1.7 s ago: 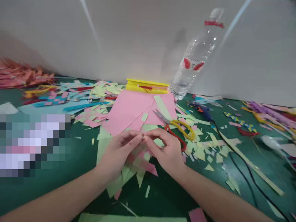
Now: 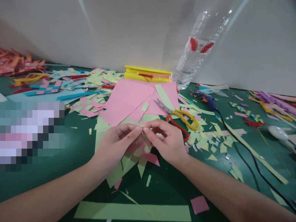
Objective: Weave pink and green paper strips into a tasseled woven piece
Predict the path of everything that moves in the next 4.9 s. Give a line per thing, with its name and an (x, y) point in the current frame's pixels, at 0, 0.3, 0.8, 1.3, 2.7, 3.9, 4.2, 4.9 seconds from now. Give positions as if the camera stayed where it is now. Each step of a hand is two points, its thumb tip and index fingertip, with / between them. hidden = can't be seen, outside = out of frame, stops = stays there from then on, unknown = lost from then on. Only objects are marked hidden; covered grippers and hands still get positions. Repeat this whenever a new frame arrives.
left hand: (144, 127)/(143, 137) (143, 128)/(141, 139) (143, 128)/(139, 140) (143, 128)/(136, 142) (143, 128)/(139, 139) (143, 129)/(136, 142) (143, 129)/(142, 138) (144, 128)/(141, 138)

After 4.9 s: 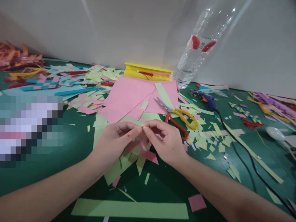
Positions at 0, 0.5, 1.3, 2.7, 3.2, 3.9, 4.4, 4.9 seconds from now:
pink and green woven paper piece: (140, 148) (140, 147) (140, 148) (140, 148) (140, 148) (141, 147) (143, 144) (143, 142)
left hand: (143, 126)/(140, 136) (142, 125)/(139, 135) (142, 127)/(133, 140) (144, 127)/(139, 138) (143, 126)/(139, 138) (143, 126)/(142, 134) (141, 127)/(140, 132) (137, 121)/(136, 122)
right hand: (145, 129)/(142, 131) (145, 128)/(140, 129) (145, 128)/(141, 131) (145, 129)/(142, 131) (146, 129)/(142, 130) (148, 127)/(146, 126) (167, 115)/(164, 122) (151, 120)/(153, 124)

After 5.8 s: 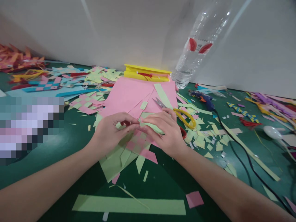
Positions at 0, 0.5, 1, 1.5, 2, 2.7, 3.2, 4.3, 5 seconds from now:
left hand: (138, 125)/(137, 126) (141, 129)/(140, 131) (142, 129)/(141, 133) (142, 128)/(141, 134) (140, 124)/(140, 137) (141, 127)/(143, 135) (142, 128)/(142, 137) (138, 125)/(131, 140) (141, 140)/(133, 135)
right hand: (145, 125)/(142, 123) (145, 129)/(140, 130) (144, 129)/(142, 130) (145, 128)/(142, 130) (146, 127)/(145, 130) (147, 128)/(146, 133) (149, 126)/(149, 132) (146, 128)/(144, 129) (149, 122)/(147, 124)

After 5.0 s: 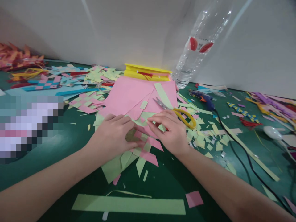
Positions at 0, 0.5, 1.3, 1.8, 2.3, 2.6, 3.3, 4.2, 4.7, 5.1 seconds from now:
pink and green woven paper piece: (144, 141) (140, 142) (141, 137) (142, 136) (143, 137) (143, 137) (143, 137) (143, 138) (143, 140) (141, 135)
left hand: (142, 140)/(133, 134) (143, 134)/(137, 131) (145, 128)/(143, 124) (140, 125)/(142, 124) (141, 126)/(143, 122) (141, 125)/(141, 120) (140, 125)/(140, 117) (141, 128)/(141, 119) (141, 128)/(140, 117) (139, 123)/(137, 115)
right hand: (149, 122)/(148, 124) (146, 126)/(144, 128) (148, 126)/(142, 125) (146, 126)/(141, 127) (145, 126)/(141, 128) (145, 127)/(140, 128) (144, 127)/(139, 128) (144, 127)/(141, 129) (142, 128)/(142, 124) (146, 125)/(145, 124)

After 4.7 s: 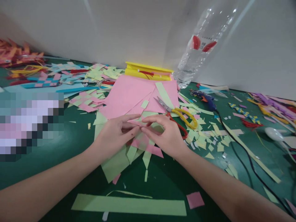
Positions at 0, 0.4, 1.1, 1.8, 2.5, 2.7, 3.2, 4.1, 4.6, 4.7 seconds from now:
pink and green woven paper piece: (144, 139) (142, 135) (141, 130) (132, 120) (123, 108) stops
light green paper sheet: (120, 157) (120, 157) (120, 157) (120, 157) (119, 144) (119, 137) (118, 149) (119, 133) stops
left hand: (142, 128)/(141, 116) (140, 122)/(138, 115) (141, 121)/(135, 115) (127, 108)/(120, 103) (111, 97)/(106, 98) stops
right hand: (143, 128)/(142, 123) (147, 125)/(146, 124) (152, 119)/(152, 119) (160, 115)/(157, 116) (134, 158)/(138, 153) (135, 151)/(137, 146) (145, 134)/(141, 132) (136, 133)/(141, 117) (139, 132)/(142, 118) (139, 132)/(142, 119)

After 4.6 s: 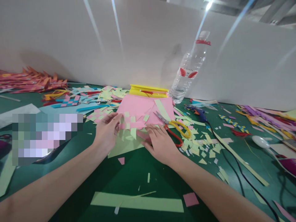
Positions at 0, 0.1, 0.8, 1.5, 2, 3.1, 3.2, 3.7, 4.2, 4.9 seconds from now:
pink and green woven paper piece: (130, 123) (130, 123) (130, 124) (144, 138) (145, 141) (143, 146) (144, 146) (144, 146) (143, 146) (146, 149)
pink and green woven paper piece: (99, 115) (99, 115) (99, 115) (99, 115) (99, 115) (106, 116) (107, 117) (135, 130) (133, 129) (138, 130)
left hand: (123, 113)/(119, 114) (123, 114)/(119, 114) (124, 114)/(119, 115) (142, 128)/(135, 125) (143, 135)/(137, 131) (109, 117)/(107, 118) (108, 114)/(105, 119) (132, 128)/(134, 129) (117, 118)/(119, 117) (138, 143)/(138, 144)
right hand: (142, 141)/(144, 130) (142, 141)/(145, 130) (141, 143)/(141, 134) (167, 131)/(164, 130) (157, 141)/(154, 139) (156, 142)/(151, 139) (156, 143)/(151, 139) (155, 142)/(151, 139) (150, 151)/(145, 146) (171, 127)/(167, 129)

